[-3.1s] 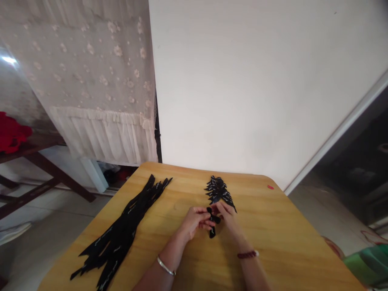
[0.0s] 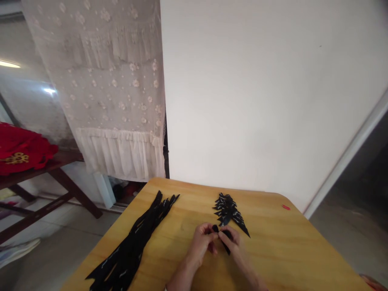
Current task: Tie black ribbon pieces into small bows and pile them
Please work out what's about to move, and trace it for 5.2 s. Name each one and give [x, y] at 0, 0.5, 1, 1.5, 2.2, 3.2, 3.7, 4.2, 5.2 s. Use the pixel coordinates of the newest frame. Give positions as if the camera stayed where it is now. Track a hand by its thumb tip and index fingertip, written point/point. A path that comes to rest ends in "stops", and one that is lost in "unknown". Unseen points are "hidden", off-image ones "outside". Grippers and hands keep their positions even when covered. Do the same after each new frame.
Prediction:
black ribbon bow: [219, 232] [219, 230] [222, 229] [222, 228] [217, 229] [215, 229] [213, 226] [218, 233] [216, 234]
left hand: [219, 232]/[216, 232] [220, 233]/[216, 233] [215, 227]/[213, 228] [210, 224]/[210, 221] [216, 229]/[213, 231] [215, 227]/[211, 232] [212, 226]/[210, 225] [218, 233]/[217, 230] [216, 226]/[215, 231]
right hand: [219, 232]/[219, 235] [220, 232]/[219, 233] [222, 229]/[221, 232] [224, 228]/[223, 231] [228, 223]/[221, 234] [220, 234]/[221, 239] [224, 234]/[220, 235] [222, 228]/[222, 235] [221, 232]/[221, 237]

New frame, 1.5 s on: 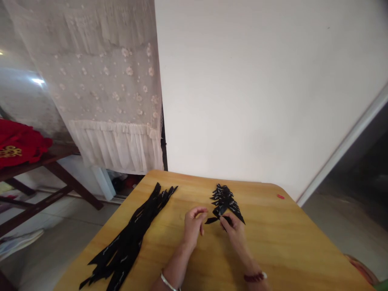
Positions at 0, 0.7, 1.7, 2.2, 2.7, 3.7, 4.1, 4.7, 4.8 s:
black ribbon bow: [219, 217] [214, 218] [212, 218] [210, 215] [215, 222] [213, 223] [213, 217] [215, 220] [217, 220]
left hand: [207, 213]/[208, 211] [213, 218]/[210, 219] [212, 216]/[209, 220] [210, 215]/[207, 214] [215, 221]/[214, 218] [213, 215]/[212, 219] [213, 218]/[210, 217] [216, 220]/[213, 221] [216, 219]/[215, 220]

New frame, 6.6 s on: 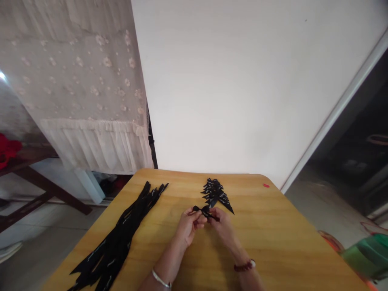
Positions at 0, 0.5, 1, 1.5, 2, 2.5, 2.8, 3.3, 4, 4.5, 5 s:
black ribbon bow: [203, 211] [211, 222] [212, 227] [210, 225] [205, 215] [205, 216] [207, 215] [205, 216] [201, 211] [208, 218] [209, 222]
left hand: [202, 211]/[199, 210] [211, 222]/[212, 223] [212, 224]/[213, 226] [212, 222]/[214, 226] [204, 212]/[201, 214] [205, 213]/[203, 218] [200, 207]/[206, 213] [206, 214]/[203, 218] [202, 212]/[200, 212] [209, 219]/[208, 220] [212, 222]/[212, 224]
right hand: [208, 219]/[206, 213] [210, 210]/[208, 217] [209, 214]/[211, 220] [209, 214]/[211, 220] [218, 204]/[211, 213] [209, 209]/[211, 218] [210, 209]/[209, 215] [215, 205]/[210, 214] [209, 216]/[208, 219] [212, 208]/[212, 219] [207, 215]/[209, 220]

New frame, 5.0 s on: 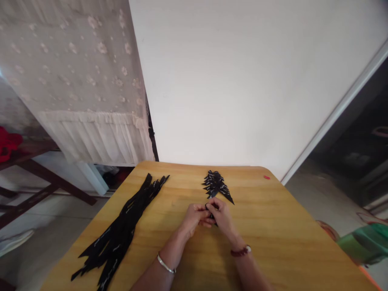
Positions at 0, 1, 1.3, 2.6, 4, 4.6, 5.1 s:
black ribbon bow: [210, 212] [208, 208] [207, 205] [215, 202] [205, 204] stops
left hand: [213, 211]/[213, 213] [209, 206]/[207, 207] [208, 206]/[206, 204] [200, 201]/[203, 202] [207, 207]/[205, 206] stops

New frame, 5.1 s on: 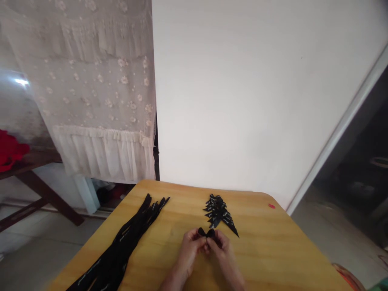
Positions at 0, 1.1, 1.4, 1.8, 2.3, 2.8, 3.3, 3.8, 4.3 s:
black ribbon bow: [207, 234] [208, 233] [209, 233] [211, 231] [209, 231] [208, 231] [210, 234] [211, 229] [213, 228]
left hand: [209, 238]/[208, 236] [206, 233]/[205, 233] [206, 233]/[205, 233] [201, 227]/[199, 226] [207, 234]/[206, 233] [207, 231]/[205, 233] [211, 235]/[207, 238] [204, 226]/[206, 228] [207, 230]/[205, 227]

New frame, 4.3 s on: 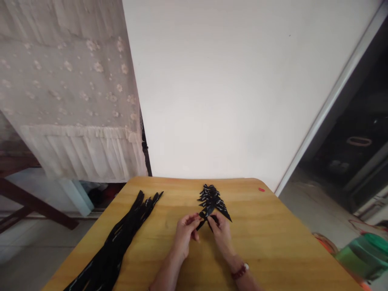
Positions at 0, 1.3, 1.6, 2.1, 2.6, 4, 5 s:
black ribbon bow: [206, 217] [200, 219] [202, 218] [198, 219] [205, 227] [203, 226] [204, 223]
left hand: [200, 220]/[199, 217] [201, 219]/[199, 223] [197, 216]/[197, 216] [199, 219]/[197, 221] [204, 225]/[204, 225] [203, 221]/[201, 223] [205, 225]/[203, 226]
right hand: [208, 216]/[206, 218] [201, 223]/[201, 229] [204, 221]/[204, 227] [202, 225]/[202, 229] [213, 214]/[208, 220] unknown

